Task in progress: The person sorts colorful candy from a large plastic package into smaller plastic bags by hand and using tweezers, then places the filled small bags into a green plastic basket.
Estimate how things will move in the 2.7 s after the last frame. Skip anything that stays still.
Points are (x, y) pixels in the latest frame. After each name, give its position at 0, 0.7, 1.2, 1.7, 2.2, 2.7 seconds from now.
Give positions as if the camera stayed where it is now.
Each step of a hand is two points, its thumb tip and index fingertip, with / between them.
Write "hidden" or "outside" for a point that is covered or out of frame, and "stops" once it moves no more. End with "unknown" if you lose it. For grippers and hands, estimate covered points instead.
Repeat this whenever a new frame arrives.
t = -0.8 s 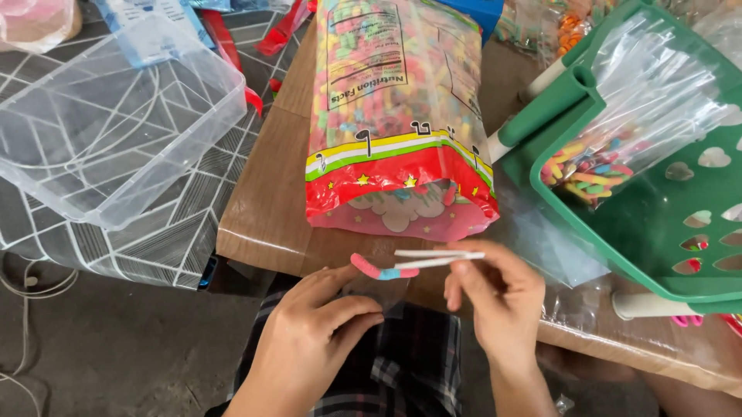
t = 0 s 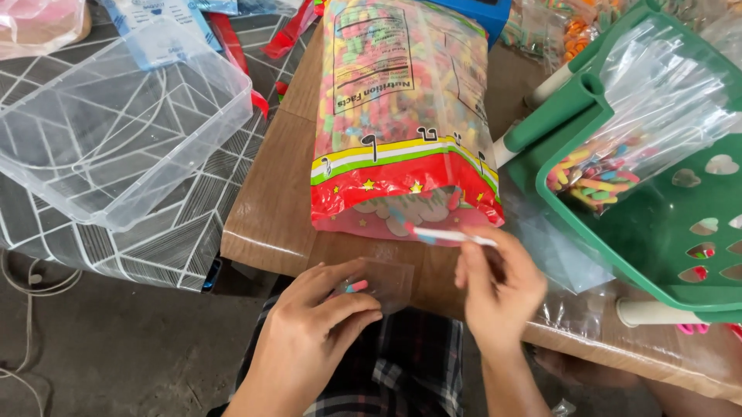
white plastic tweezers: (454, 236) (450, 259) (438, 255) (425, 250) (433, 251) (441, 253)
blue and pink gummy worm: (409, 227) (403, 257) hidden hidden hidden hidden
yellow and orange gummy worm: hidden hidden hidden (383, 251) (373, 277) (375, 277)
left hand: (377, 309)/(371, 304) (388, 314)/(385, 311) (381, 317)/(381, 308) (380, 308)/(380, 300) stops
right hand: (466, 238)/(461, 230) (461, 262)/(455, 253) (395, 202)/(398, 197) (440, 248)/(433, 238) (401, 190)/(408, 199) (459, 254)/(448, 246)

